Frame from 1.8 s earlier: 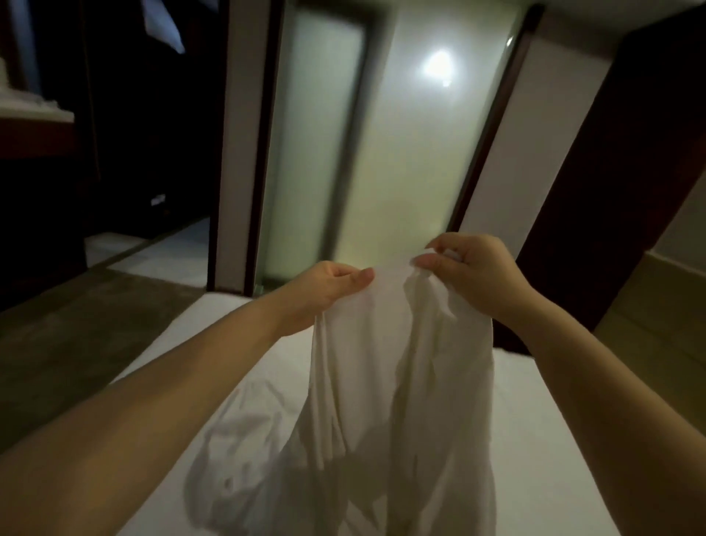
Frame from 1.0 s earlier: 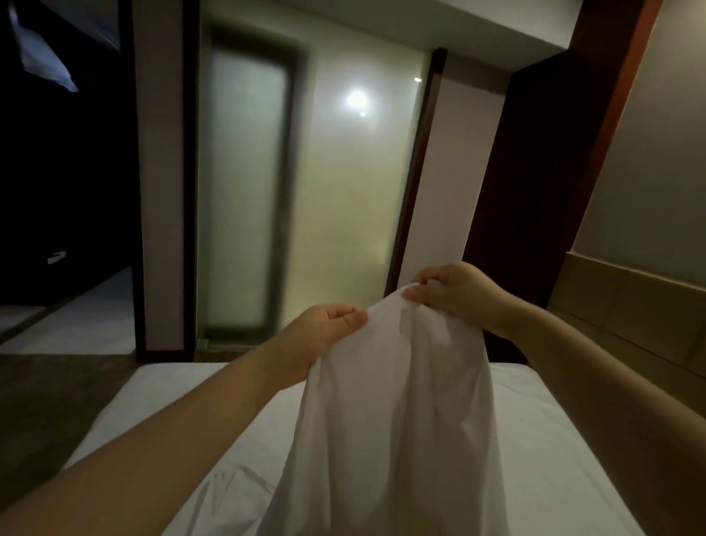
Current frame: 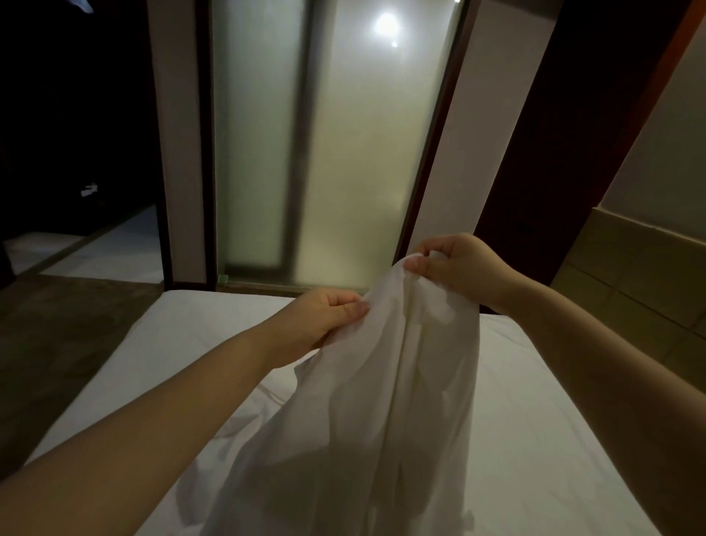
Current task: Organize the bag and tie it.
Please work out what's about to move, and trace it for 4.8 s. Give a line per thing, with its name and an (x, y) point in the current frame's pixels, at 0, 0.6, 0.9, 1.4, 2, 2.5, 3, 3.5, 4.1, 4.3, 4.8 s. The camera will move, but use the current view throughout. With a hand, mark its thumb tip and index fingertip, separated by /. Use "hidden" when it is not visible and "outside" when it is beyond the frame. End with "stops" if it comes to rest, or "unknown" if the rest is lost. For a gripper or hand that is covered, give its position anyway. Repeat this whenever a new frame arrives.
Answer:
white bed sheet: (370, 414) (371, 424) (375, 426) (384, 414) (387, 408) (358, 444) (390, 415) (435, 290) (421, 318) (423, 326) (415, 353)
left hand: (371, 302)/(381, 313) (357, 308)/(363, 322) (356, 316)/(363, 330) (377, 341)/(372, 347) (349, 291)/(357, 304) (397, 324)/(396, 330) (383, 315)/(363, 332) (410, 195)/(382, 211) (343, 241)/(367, 231) (346, 238)/(363, 237) (378, 254)/(398, 236)
right hand: (401, 257)/(404, 268) (403, 268)/(411, 282) (409, 260)/(412, 270) (430, 220)/(435, 240) (470, 247)/(472, 257) (363, 336)/(360, 332) (427, 200)/(432, 227) (511, 16)/(505, 55) (495, 75)/(495, 101) (505, 101)/(507, 128) (461, 132)/(467, 154)

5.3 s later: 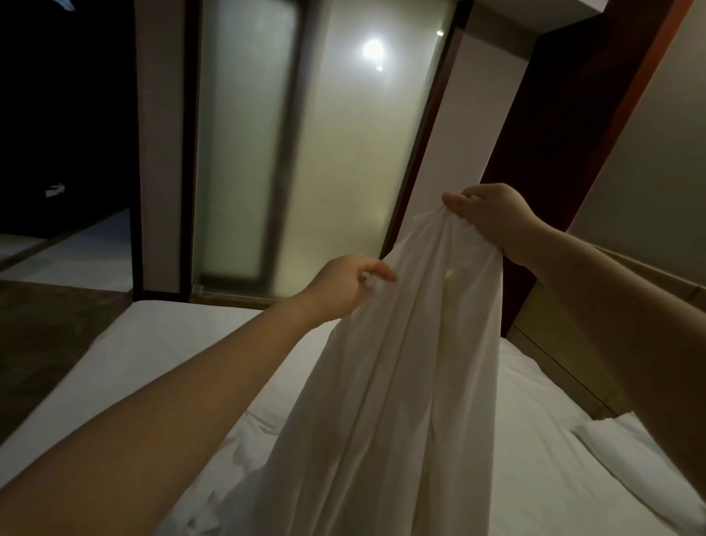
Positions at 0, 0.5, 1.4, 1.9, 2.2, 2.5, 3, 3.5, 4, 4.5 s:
white bed sheet: (397, 392) (393, 392) (407, 426) (430, 445) (439, 480) (415, 475) (374, 383) (351, 350) (341, 379) (346, 401)
left hand: (369, 279)/(395, 277) (363, 304)/(396, 294) (403, 353)/(387, 368) (390, 307)/(391, 314) (445, 320)/(457, 317) (429, 318)/(430, 324) (362, 251)/(363, 271) (349, 227)/(333, 244) (330, 249)/(329, 249) (342, 283)/(343, 278)
right hand: (440, 190)/(444, 212) (428, 193)/(434, 212) (459, 201)/(461, 223) (517, 274)/(518, 286) (458, 321)/(439, 287) (406, 325)/(419, 337) (407, 174)/(419, 197) (391, 131)/(404, 155) (384, 178)/(395, 197) (378, 200)/(387, 219)

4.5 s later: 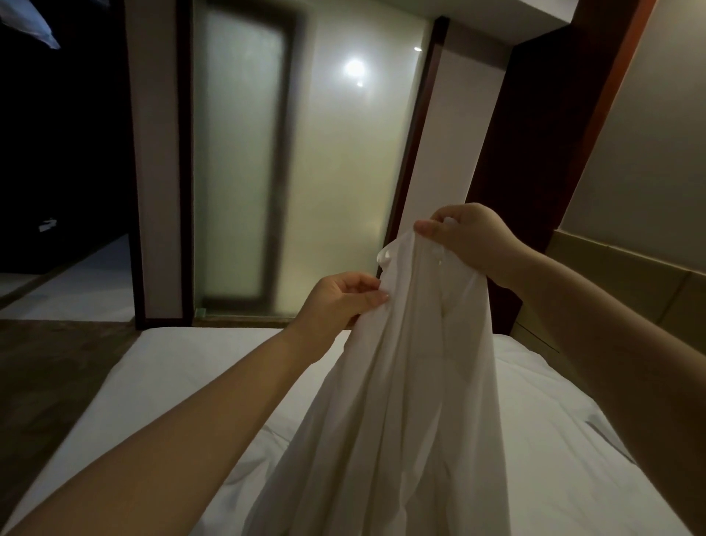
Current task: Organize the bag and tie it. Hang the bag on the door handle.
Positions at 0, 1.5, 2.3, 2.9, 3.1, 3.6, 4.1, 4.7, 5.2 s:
white bed sheet: (403, 403) (359, 442) (412, 430) (443, 452) (454, 449) (448, 455) (428, 487) (421, 509) (407, 498)
left hand: (385, 294)/(387, 290) (359, 307)/(362, 313) (373, 337)/(350, 354) (411, 384)/(397, 393) (385, 383)/(374, 398) (343, 380)/(337, 399) (285, 394)/(296, 402) (259, 389)/(265, 407) (210, 379)/(205, 386)
right hand: (413, 217)/(420, 233) (345, 318)/(367, 330) (445, 272)/(446, 286) (489, 270)/(491, 283) (508, 270)/(506, 282) (531, 299)/(533, 313) (516, 329)/(521, 343) (510, 357)/(515, 364) (499, 347)/(502, 356)

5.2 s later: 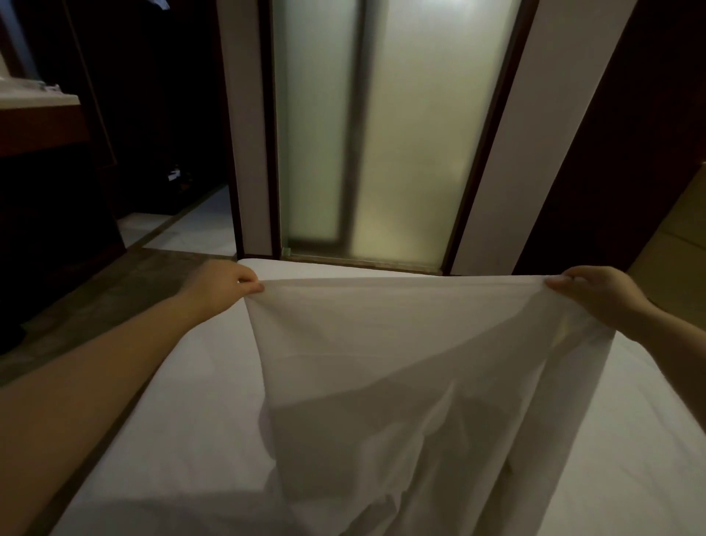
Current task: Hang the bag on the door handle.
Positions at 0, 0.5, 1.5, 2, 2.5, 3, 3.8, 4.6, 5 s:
white bed sheet: (419, 398) (391, 383) (506, 358) (541, 371) (464, 391) (288, 381) (293, 385) (293, 395) (291, 386)
left hand: (261, 280)/(259, 286) (221, 280)/(219, 293) (595, 207)/(586, 213) (567, 208)/(571, 221) (451, 239)/(462, 234) (310, 247)/(304, 241) (271, 241)/(283, 232) (247, 251)/(265, 245) (248, 245)/(263, 243)
right hand: (544, 275)/(547, 286) (490, 248)/(491, 249) (594, 167)/(606, 175) (570, 269)/(594, 252) (478, 275)/(500, 282) (313, 301)/(321, 296) (317, 352)/(334, 334) (323, 368)/(328, 374) (300, 348)/(302, 355)

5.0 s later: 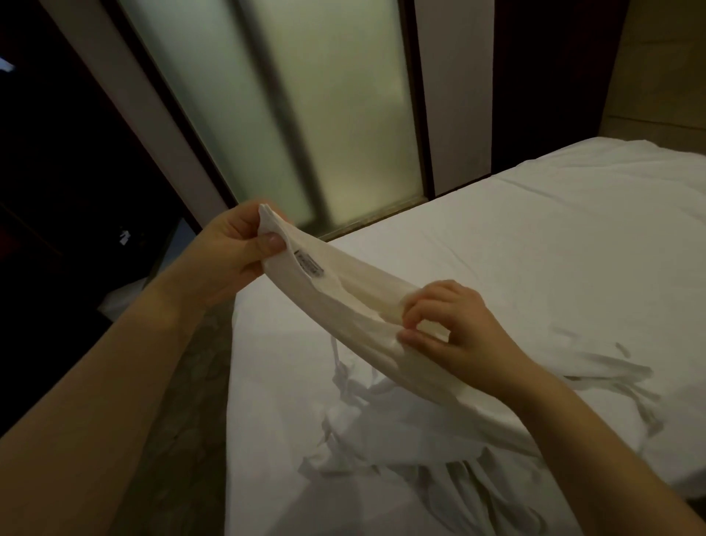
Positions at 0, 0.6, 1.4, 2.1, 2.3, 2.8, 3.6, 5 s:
white bed sheet: (419, 376) (414, 350) (409, 343) (385, 364) (376, 358) (386, 347) (390, 319) (343, 310)
left hand: (286, 241)/(294, 235) (292, 217)/(297, 209) (295, 215)/(300, 214) (280, 234)/(286, 234) (276, 235)/(285, 233) (271, 216)/(277, 212) (313, 145)/(317, 139) (289, 171)/(299, 170)
right hand: (394, 331)/(398, 337) (393, 312)/(394, 302) (394, 292)/(392, 287) (382, 324)/(374, 319) (380, 323)/(377, 305) (388, 286)/(394, 286) (379, 270)/(382, 242) (317, 225)/(339, 241)

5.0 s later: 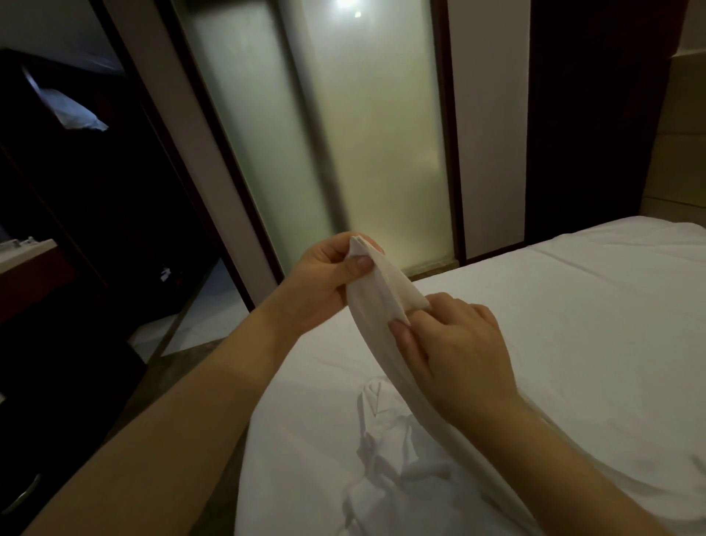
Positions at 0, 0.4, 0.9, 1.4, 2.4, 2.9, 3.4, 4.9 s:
white bed sheet: (414, 403) (455, 415) (574, 39) (507, 94) (425, 251) (389, 245) (448, 310) (440, 387)
left hand: (374, 263)/(380, 261) (379, 233)/(387, 230) outside outside outside (268, 38)/(280, 28) (444, 127)/(473, 127) (403, 245)/(426, 239)
right hand: (393, 313)/(402, 323) (430, 340)/(436, 347) outside outside/(581, 16) (458, 202)/(462, 227) (465, 203)/(468, 196) (461, 180)/(491, 158) (490, 349)/(493, 347)

